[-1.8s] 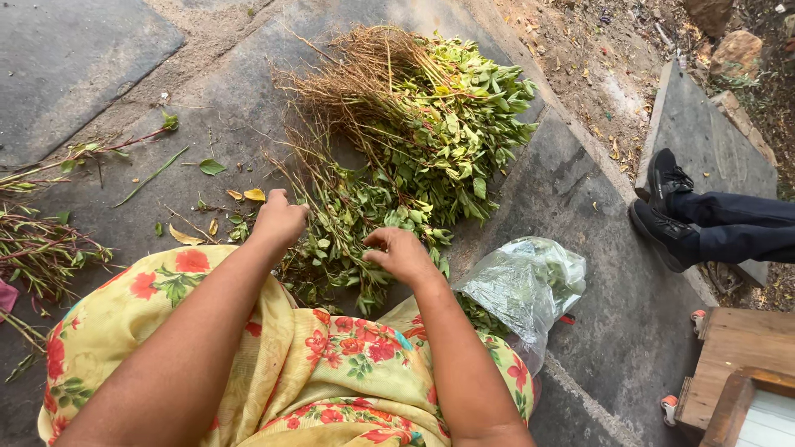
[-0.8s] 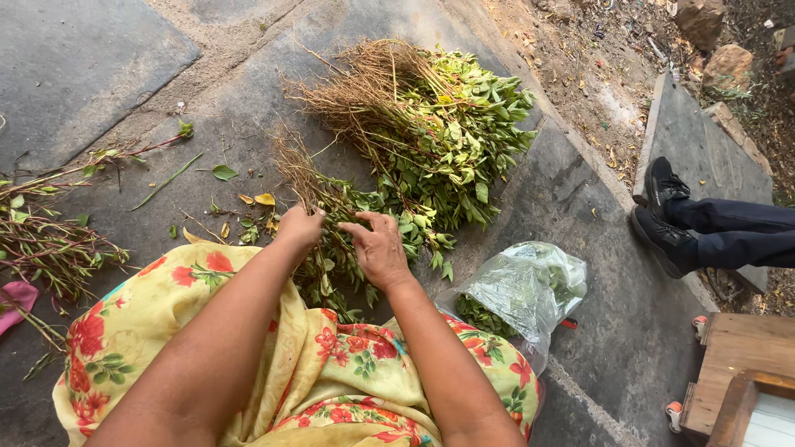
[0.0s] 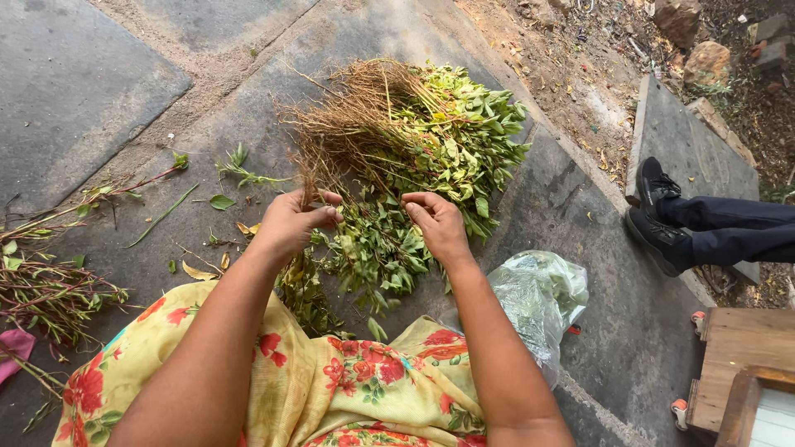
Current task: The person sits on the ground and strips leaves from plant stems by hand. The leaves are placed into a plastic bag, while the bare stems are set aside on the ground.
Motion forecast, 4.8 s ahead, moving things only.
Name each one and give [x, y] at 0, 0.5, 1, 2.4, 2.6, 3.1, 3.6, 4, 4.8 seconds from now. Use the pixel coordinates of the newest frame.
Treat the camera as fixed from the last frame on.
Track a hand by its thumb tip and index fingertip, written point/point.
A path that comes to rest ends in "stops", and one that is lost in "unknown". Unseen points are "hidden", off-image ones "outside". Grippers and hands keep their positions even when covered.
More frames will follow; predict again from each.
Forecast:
bunch of leafy stems with roots: [302, 236] [367, 267] [383, 331] [296, 195] [343, 230] [355, 242] [345, 244] [344, 239] [360, 244]
left hand: [334, 208]/[339, 199] [377, 251]/[386, 241] [400, 335]/[413, 329] [298, 159]/[295, 155] [355, 204]/[346, 200] [369, 215]/[368, 203] [358, 224]/[353, 224] [354, 218]/[347, 223] [363, 224]/[367, 232]
right hand: [408, 205]/[403, 197] [368, 270]/[361, 258] [352, 256]/[352, 230] [338, 314]/[349, 305] [368, 260]/[387, 232] [363, 257]/[364, 254] [355, 262]/[362, 266] [340, 306]/[348, 323] [383, 258]/[365, 252]

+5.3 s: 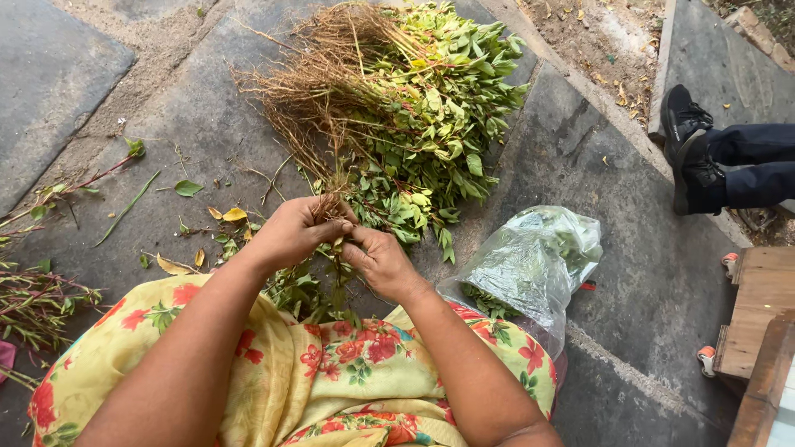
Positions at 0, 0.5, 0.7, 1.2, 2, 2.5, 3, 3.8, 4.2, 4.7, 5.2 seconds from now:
bunch of leafy stems with roots: [333, 242] [288, 217] [295, 218] [299, 224] [292, 207] [311, 211] [281, 204] [295, 213] [300, 216] [263, 195] [306, 203]
left hand: [345, 227]/[348, 225] [306, 186]/[308, 180] [315, 185]/[320, 182] [318, 193]/[325, 184] [288, 163]/[293, 164] [320, 181]/[324, 180] [293, 162]/[294, 165] [303, 171]/[306, 171] [309, 179]/[312, 179] [250, 142]/[252, 142] [310, 171]/[308, 166]
right hand: [342, 247]/[339, 245] [358, 239]/[357, 258] [366, 230]/[352, 230] [331, 250]/[338, 250] [340, 240]/[344, 199] [339, 231]/[345, 213] [321, 306]/[337, 312] [338, 237]/[337, 247] [341, 233]/[339, 248] [333, 270]/[332, 280] [341, 230]/[350, 229]

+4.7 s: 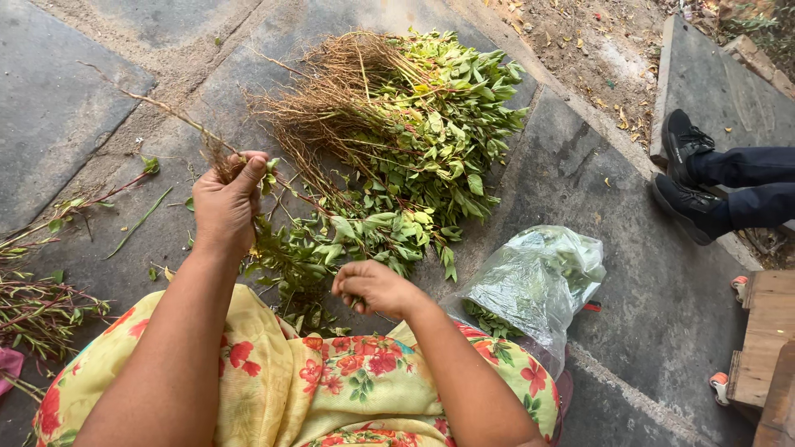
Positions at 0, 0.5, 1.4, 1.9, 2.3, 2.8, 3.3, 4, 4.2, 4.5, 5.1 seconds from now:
bunch of leafy stems with roots: [267, 211] [309, 220] [289, 222] [278, 218] [231, 207] [301, 242] [330, 252] [317, 247] [317, 246] [312, 245] [276, 242]
left hand: [257, 160]/[259, 160] [313, 188]/[311, 184] [293, 180]/[294, 178] [266, 168]/[278, 175] [177, 143]/[195, 155] [300, 200]/[286, 190] [235, 215]/[226, 190] [321, 229]/[323, 227] [328, 234]/[327, 233] [330, 234]/[325, 240] [272, 191]/[274, 193]
right hand: [334, 286]/[333, 296] [342, 246]/[351, 245] [336, 258]/[340, 246] [328, 259]/[317, 263] [266, 395]/[265, 417] [314, 272]/[320, 262] [329, 279]/[333, 278] [333, 260]/[331, 243] [330, 266]/[328, 262] [333, 266]/[333, 275] [320, 278]/[318, 290]

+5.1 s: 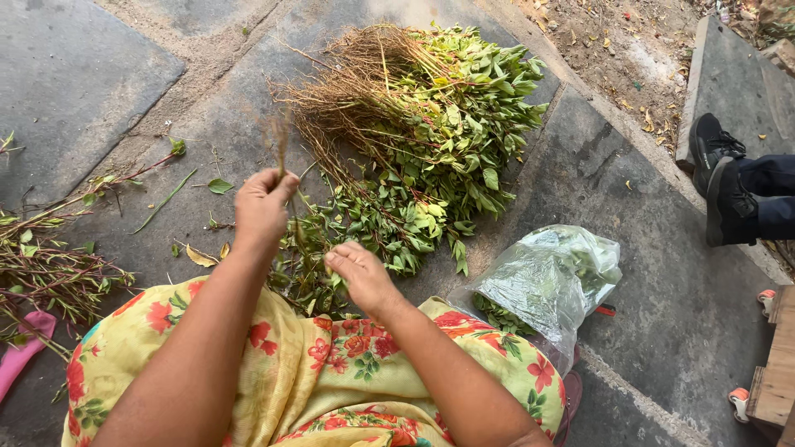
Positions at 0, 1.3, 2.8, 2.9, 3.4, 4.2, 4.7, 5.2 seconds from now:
bunch of leafy stems with roots: [292, 223] [272, 199] [300, 216] [293, 213] [281, 200] [283, 199] [328, 224] [338, 230]
left hand: [291, 174]/[292, 177] [270, 149]/[275, 155] [312, 173]/[315, 178] [301, 167]/[304, 170] [267, 147]/[272, 151] [266, 144]/[272, 149] [345, 192]/[342, 195] [359, 208]/[348, 205]
right hand: [333, 262]/[330, 273] [335, 255]/[345, 272] [311, 283]/[332, 288] [314, 271]/[336, 278] [355, 246]/[342, 244] [331, 276]/[327, 284] [326, 252]/[336, 221] [316, 277]/[321, 272]

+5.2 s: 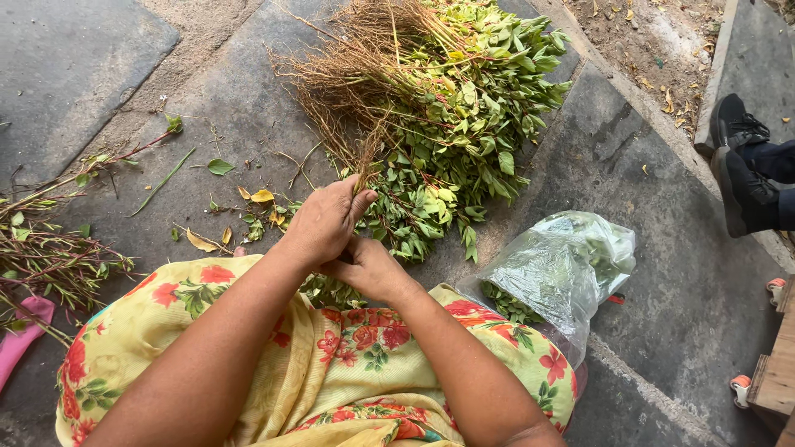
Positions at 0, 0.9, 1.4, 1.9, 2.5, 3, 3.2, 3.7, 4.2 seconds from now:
bunch of leafy stems with roots: [348, 217] [323, 212] [287, 201] [330, 215] [346, 211] [340, 209] [339, 206] [304, 173] [336, 188]
left hand: [371, 195]/[359, 191] [341, 161]/[330, 169] [262, 122]/[267, 144] [347, 153]/[327, 161] [363, 227]/[367, 221] [355, 192]/[352, 191] [360, 194]/[355, 198] [309, 151]/[303, 157] [353, 173]/[335, 171]
right hand: [325, 267]/[330, 261] [327, 255]/[328, 263] [364, 239]/[352, 243] [324, 250]/[328, 241] [355, 244]/[346, 241] [363, 229]/[364, 228] [364, 235]/[367, 239] [395, 232]/[383, 245] [344, 228]/[369, 209]

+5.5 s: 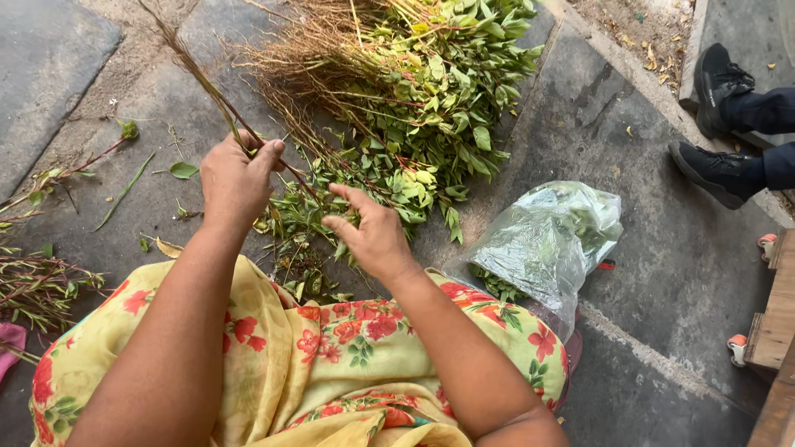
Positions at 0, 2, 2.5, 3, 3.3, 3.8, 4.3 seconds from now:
bunch of leafy stems with roots: [342, 171] [342, 171] [341, 169] [384, 179] [329, 219] [258, 203] [261, 208]
right hand: [332, 220]/[338, 189] [271, 286]/[266, 278] [352, 197]/[367, 182] [397, 200]/[400, 188] [369, 251]/[369, 229] [399, 272]/[398, 271] [540, 228]/[557, 204]

